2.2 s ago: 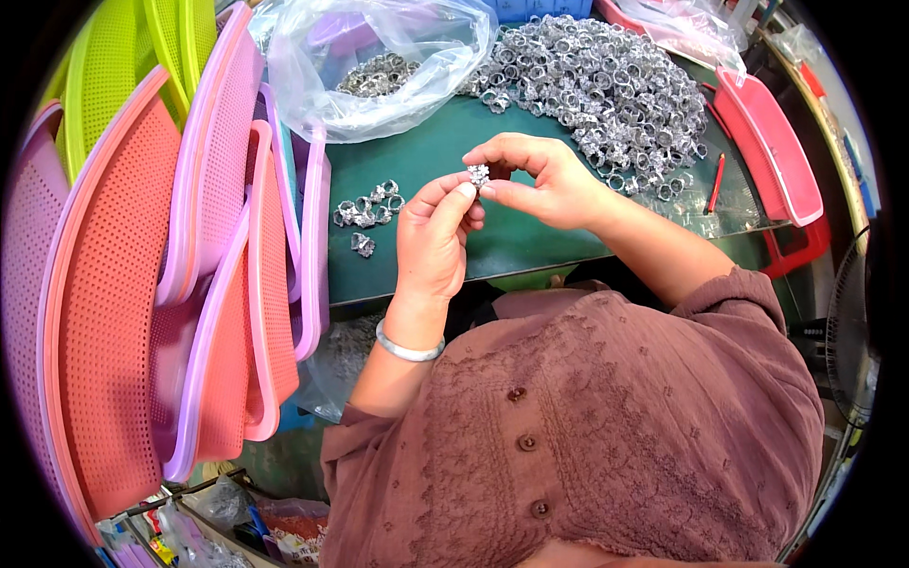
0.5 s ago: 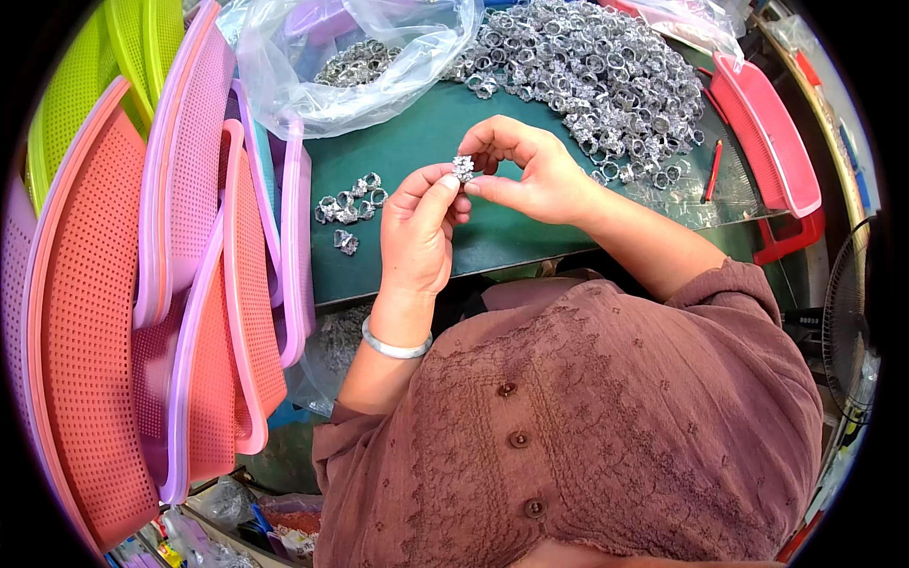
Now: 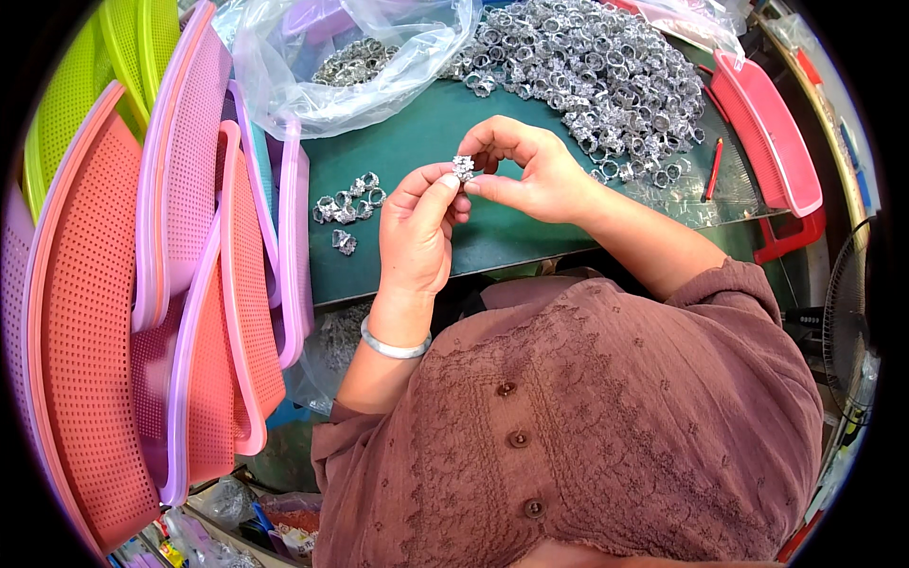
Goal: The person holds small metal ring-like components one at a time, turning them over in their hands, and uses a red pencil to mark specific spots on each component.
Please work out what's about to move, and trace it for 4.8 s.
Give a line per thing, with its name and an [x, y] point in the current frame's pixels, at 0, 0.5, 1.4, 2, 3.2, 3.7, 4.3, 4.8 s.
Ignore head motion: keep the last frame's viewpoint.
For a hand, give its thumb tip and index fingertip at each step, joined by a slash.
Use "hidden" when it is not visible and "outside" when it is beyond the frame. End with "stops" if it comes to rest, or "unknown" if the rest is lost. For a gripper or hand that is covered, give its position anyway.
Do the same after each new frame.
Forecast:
silver ornate ring: [463, 169] [465, 169] [466, 167] [457, 166] [456, 177] [470, 208] hidden hidden
silver ornate ring: hidden hidden hidden hidden hidden [533, 167] [494, 182] [489, 171]
right hand: [475, 188]/[466, 156] [476, 185]/[470, 158] [481, 183]/[471, 154] [494, 169]/[481, 135] [582, 159]/[574, 141] [547, 180]/[533, 154] [512, 194]/[496, 170] [503, 183]/[489, 163]

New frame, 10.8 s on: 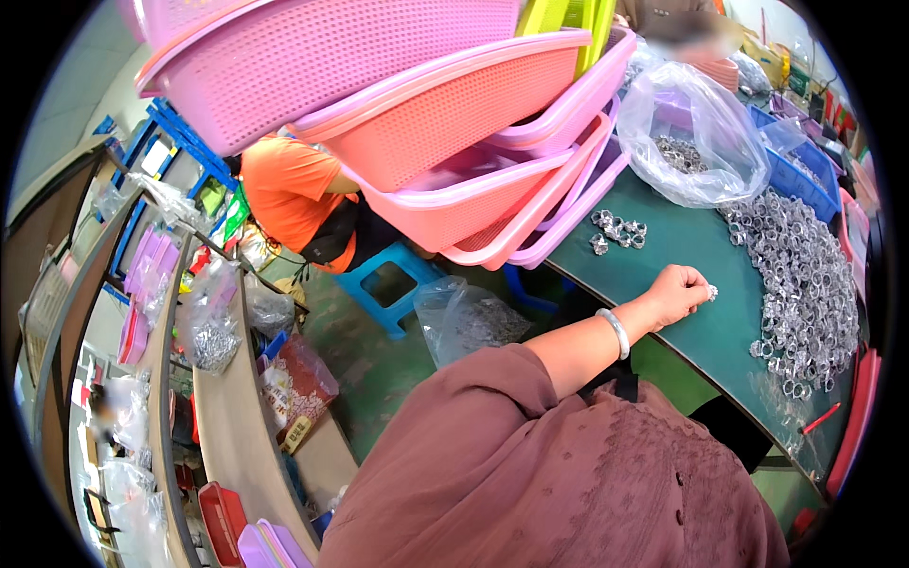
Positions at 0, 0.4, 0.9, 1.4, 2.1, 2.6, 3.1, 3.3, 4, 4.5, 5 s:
silver ornate ring: [712, 293] [709, 294] [707, 300] [712, 295] [736, 268] [735, 272] [732, 275] stops
left hand: [709, 292]/[706, 296] [709, 295]/[705, 302] [706, 299]/[704, 305] [709, 297]/[707, 302] [729, 263]/[729, 267] [727, 266]/[731, 269] unknown

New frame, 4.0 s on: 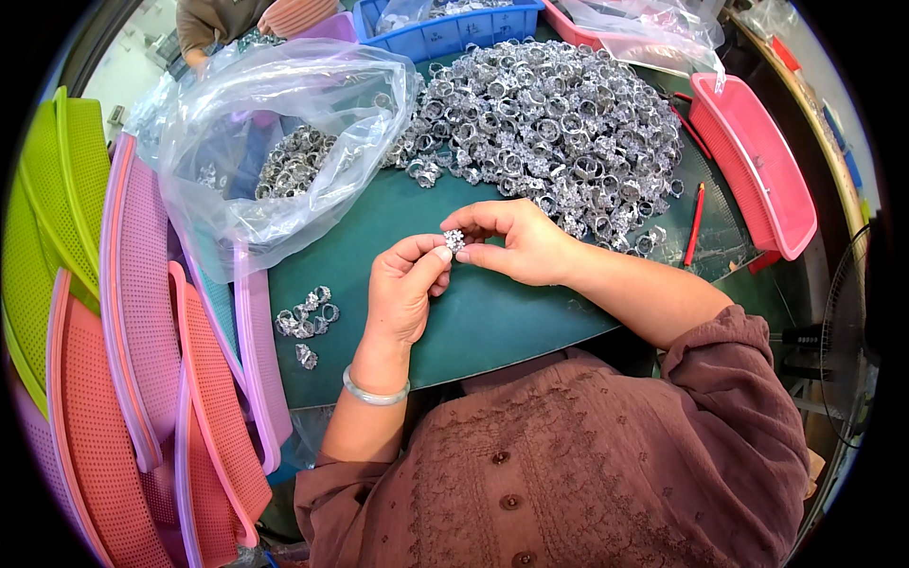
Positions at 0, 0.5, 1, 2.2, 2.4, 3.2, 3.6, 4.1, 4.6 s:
silver ornate ring: [453, 240] [456, 240] [457, 240] [436, 237] [428, 236] [415, 259] hidden hidden hidden
silver ornate ring: hidden hidden hidden hidden hidden hidden [438, 215] [436, 229] [442, 235]
left hand: [442, 250]/[448, 242] [443, 250]/[450, 245] [444, 249]/[449, 243] [420, 235]/[444, 231] [412, 235]/[439, 229] [406, 233]/[417, 219] [418, 241]/[431, 227] [425, 243]/[430, 240] [438, 248]/[437, 242]
right hand: [463, 256]/[448, 229] [465, 256]/[450, 228] [466, 254]/[454, 228] [477, 241]/[462, 210] [495, 215]/[483, 196] [484, 190]/[484, 186] [455, 222]/[456, 216] [454, 241]/[450, 234] [458, 249]/[451, 236]

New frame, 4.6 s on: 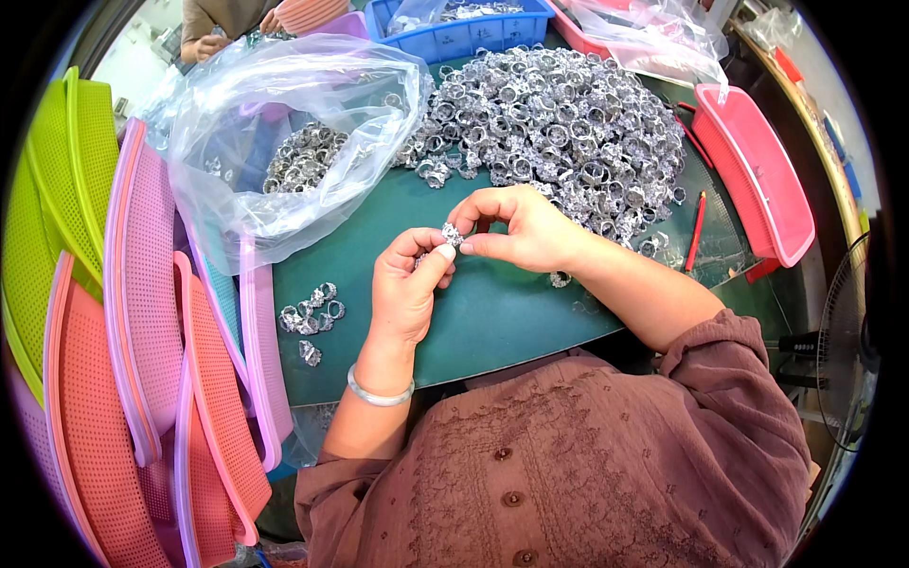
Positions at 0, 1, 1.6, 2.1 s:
silver ornate ring: [452, 234] [448, 236] [332, 294] hidden
silver ornate ring: hidden hidden [546, 229] [514, 275]
left hand: [447, 248]/[446, 241] [445, 249]/[447, 243] [335, 302]/[332, 298] [408, 298]/[406, 285]
right hand: [467, 249]/[460, 235] [465, 249]/[461, 234] [558, 238]/[542, 222] [534, 284]/[521, 263]

